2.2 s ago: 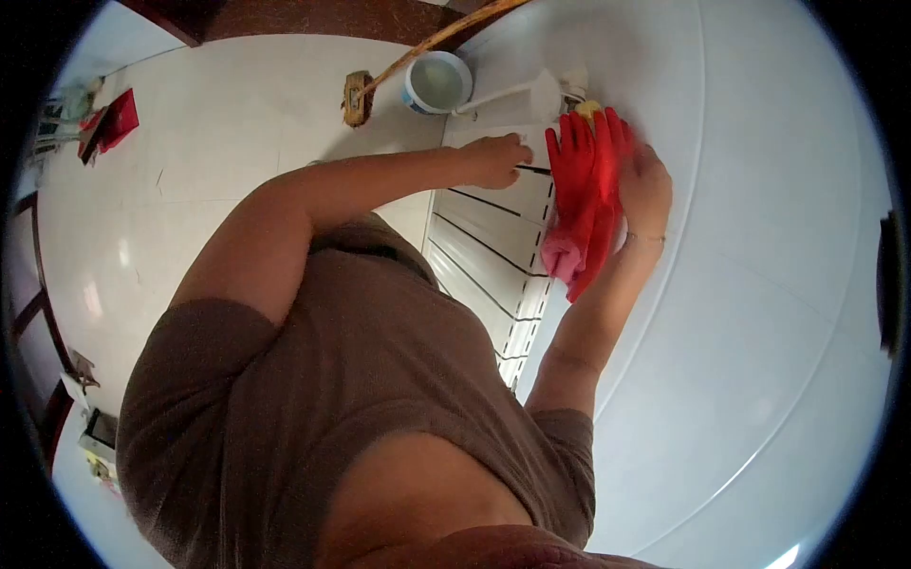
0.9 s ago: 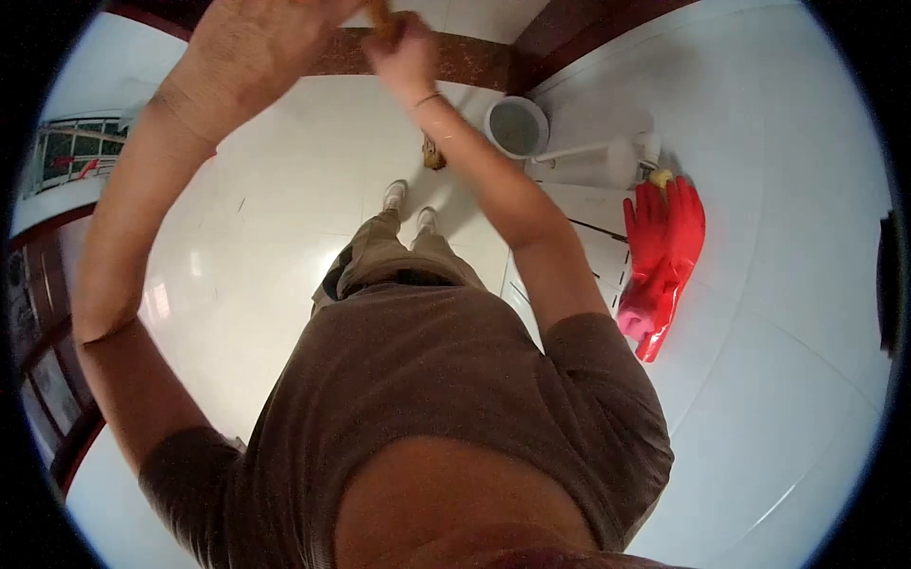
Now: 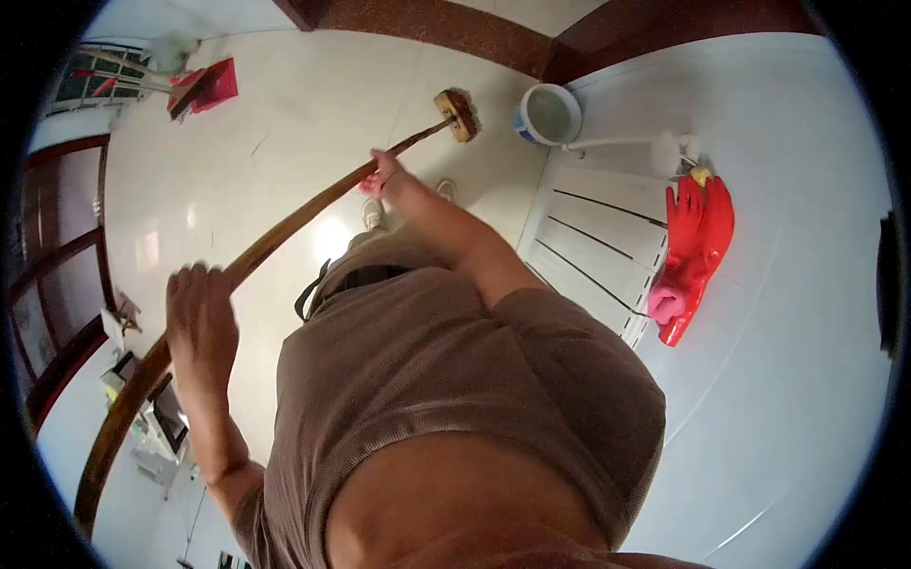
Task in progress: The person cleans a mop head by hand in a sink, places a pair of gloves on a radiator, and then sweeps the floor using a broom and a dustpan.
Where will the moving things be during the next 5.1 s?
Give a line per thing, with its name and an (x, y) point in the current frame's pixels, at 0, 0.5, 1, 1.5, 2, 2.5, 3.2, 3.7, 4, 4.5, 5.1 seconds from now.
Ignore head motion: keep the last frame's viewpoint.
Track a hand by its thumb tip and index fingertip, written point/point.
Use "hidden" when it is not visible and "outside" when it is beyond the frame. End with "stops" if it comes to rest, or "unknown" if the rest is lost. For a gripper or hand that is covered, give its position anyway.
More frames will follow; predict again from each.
long wooden-handled scrub brush: (292, 225) (300, 201) (440, 52) (531, 10) outside (680, 17) (687, 61) (765, 96) (810, 116) (742, 93) (626, 86)
left hand: (210, 295)/(207, 296) (181, 347)/(174, 333) (261, 243)/(246, 232) (354, 143)/(338, 111) (311, 231)/(293, 236) (326, 184)/(302, 179) (337, 217)/(316, 211) (351, 212)/(333, 200) (356, 204)/(338, 191) (353, 251)/(336, 242) (316, 317)/(310, 317)
right hand: (362, 153)/(359, 170) (299, 176)/(301, 184) (285, 142)/(285, 154) outside (734, 5)/(730, 5) (685, 20)/(685, 23) (637, 49)/(637, 50) (646, 56)/(644, 56) (643, 48)/(644, 53) (648, 64)/(642, 62) (538, 126)/(531, 140)

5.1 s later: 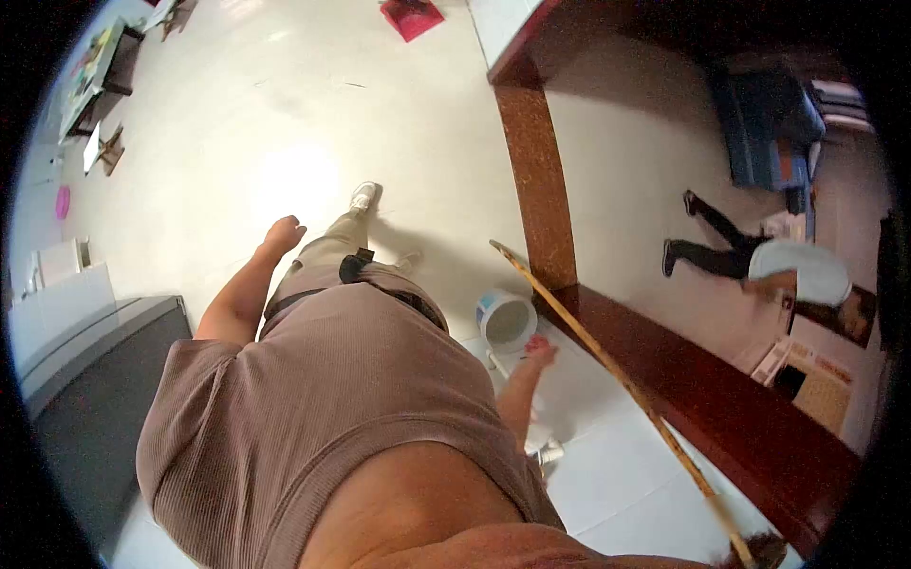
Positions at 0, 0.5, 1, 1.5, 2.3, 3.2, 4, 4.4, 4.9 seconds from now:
red broom with metal handle: (394, 11) (394, 11) (394, 11) (394, 11) outside outside outside (261, 2) (167, 63)
red long-handled dustpan: (414, 17) (414, 17) (414, 17) (414, 17) (423, 7) (381, 28) (280, 128) (252, 188) (213, 200)
left hand: (300, 227)/(294, 219) (279, 183)/(267, 170) (242, 139)/(245, 144) (336, 73)/(334, 85) outside outside (268, 62)/(266, 71) (197, 149)/(196, 157) (136, 195)/(139, 201)
right hand: (558, 338)/(545, 338) (488, 200)/(507, 202) (470, 40)/(474, 40) outside outside outside outside outside (175, 42)/(179, 41)

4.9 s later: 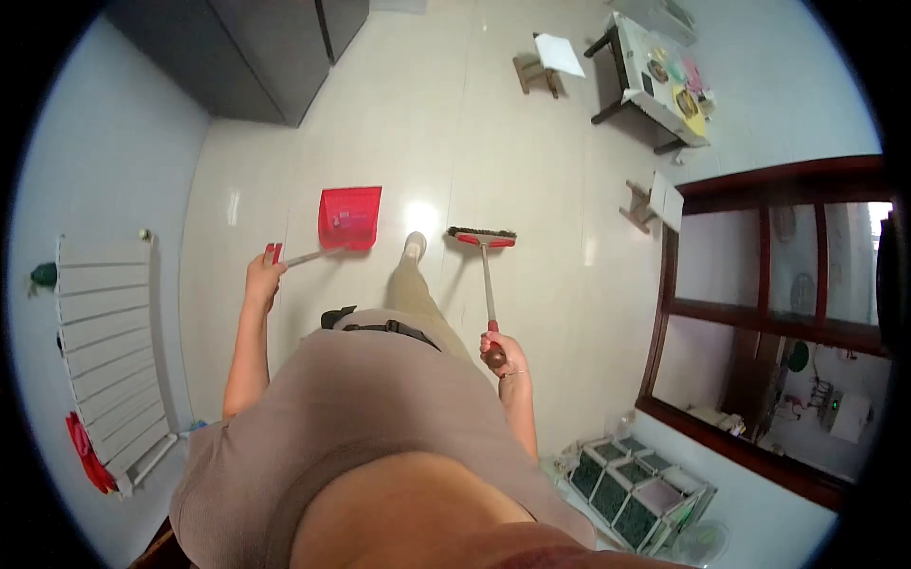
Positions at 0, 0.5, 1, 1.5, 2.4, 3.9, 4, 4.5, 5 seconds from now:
red broom with metal handle: (487, 284) (491, 85) (511, 11) outside outside outside outside outside outside
red long-handled dustpan: (349, 222) (352, 140) (384, 87) (440, 36) (457, 6) outside outside outside outside
left hand: (283, 262)/(279, 258) (303, 133)/(298, 135) (384, 4)/(379, 4) outside outside outside outside outside outside
right hand: (489, 329)/(486, 335) (504, 124)/(506, 130) (528, 37)/(528, 42) outside outside outside outside outside outside

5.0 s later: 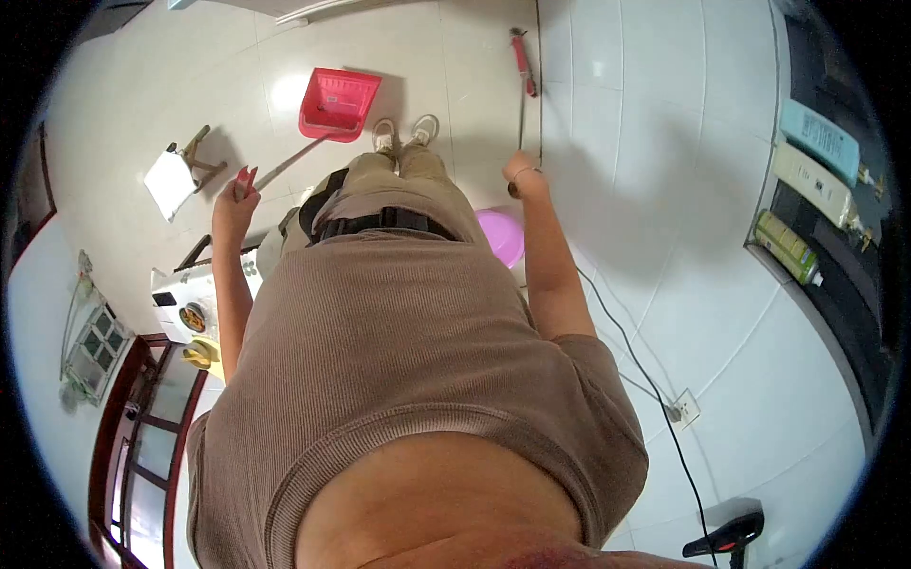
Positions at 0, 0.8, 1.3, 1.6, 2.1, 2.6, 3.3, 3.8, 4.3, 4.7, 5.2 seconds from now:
red broom with metal handle: (521, 111) (536, 19) (447, 80) (441, 53) (364, 61) (380, 31) (269, 105) (374, 104) (241, 127) (225, 89) (295, 109)
red long-handled dustpan: (336, 107) (319, 94) (304, 122) (282, 144) (262, 174) (235, 193) (229, 218) (229, 228) (227, 245) (225, 232) (205, 229)
left hand: (255, 191)/(248, 183) (277, 205)/(260, 193) (276, 225)/(259, 219) (271, 243)/(257, 236) (275, 261)/(260, 257) (258, 269)/(247, 264) (257, 283)/(248, 279) (255, 288)/(247, 284) (260, 299)/(251, 296) (267, 292)/(262, 296) (232, 296)/(229, 302)
right hand: (512, 166)/(515, 166) (552, 58)/(555, 60) (503, 123)/(494, 112) (489, 93)/(485, 74) (413, 81)/(412, 79) (407, 58)/(407, 63) (314, 97)/(312, 93) (405, 115)/(410, 114) (259, 115)/(263, 112) (263, 68)/(265, 61) (304, 28)/(309, 38)

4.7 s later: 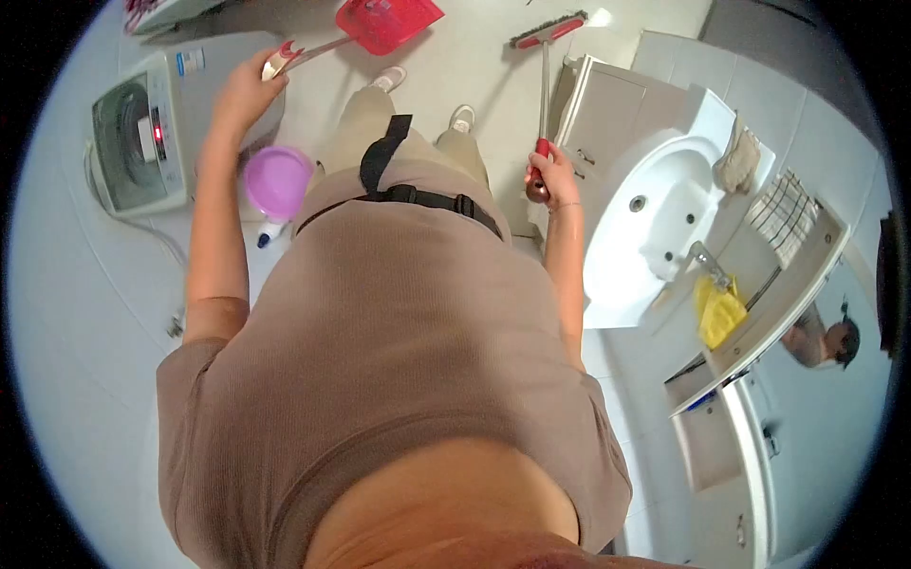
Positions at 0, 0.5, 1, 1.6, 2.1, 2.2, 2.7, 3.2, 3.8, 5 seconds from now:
red broom with metal handle: (544, 92) (476, 144) (465, 138) (460, 87) (306, 139) (329, 129) (421, 75) (287, 29) (315, 5) (244, 17)
red long-handled dustpan: (386, 23) (415, 35) (457, 57) (288, 23) (200, 48) (190, 53) (158, 45) outside outside outside
left hand: (283, 74)/(275, 52) (313, 95)/(300, 67) (305, 115)/(293, 85) (196, 109)/(189, 76) (142, 137)/(137, 106) (137, 139)/(130, 110) (108, 162)/(100, 135) (91, 191)/(76, 173) (92, 179)/(76, 173) (112, 251)/(89, 240)
right hand: (533, 153)/(537, 142) (540, 208)/(530, 184) (546, 164)/(533, 148) (506, 155)/(506, 133) (364, 156)/(362, 141) (390, 150)/(388, 134) (455, 130)/(466, 111) (331, 58)/(329, 46) (347, 27)/(346, 29) (280, 6)/(279, 6)

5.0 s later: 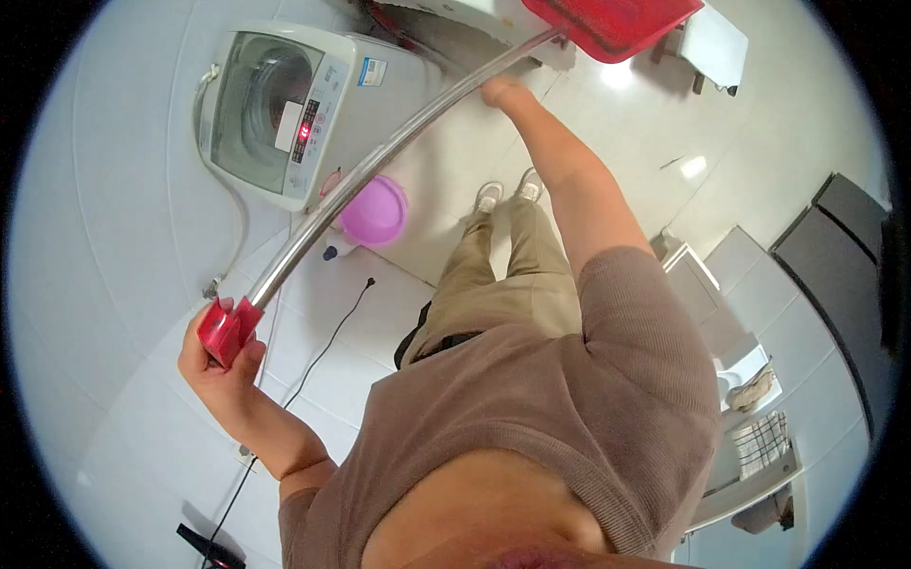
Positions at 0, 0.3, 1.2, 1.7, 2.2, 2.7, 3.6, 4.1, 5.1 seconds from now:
red broom with metal handle: (444, 65) (476, 63) (666, 228) (631, 100) (681, 180) (682, 66) (682, 109) (679, 101) (727, 199)
red long-handled dustpan: (605, 24) (610, 44) (744, 112) (770, 85) outside hidden hidden hidden (811, 69)
left hand: (259, 338)/(219, 299) (265, 334)/(221, 289) (240, 299)/(181, 198) (306, 38)/outside unknown
right hand: (486, 84)/(482, 78) (513, 81)/(517, 85) (671, 300)/(669, 281) (637, 168)/(633, 151) (668, 250)/(669, 233) (696, 129)/(689, 110) (688, 191)/(687, 174) (691, 173)/(687, 153) (723, 280)/(720, 262)

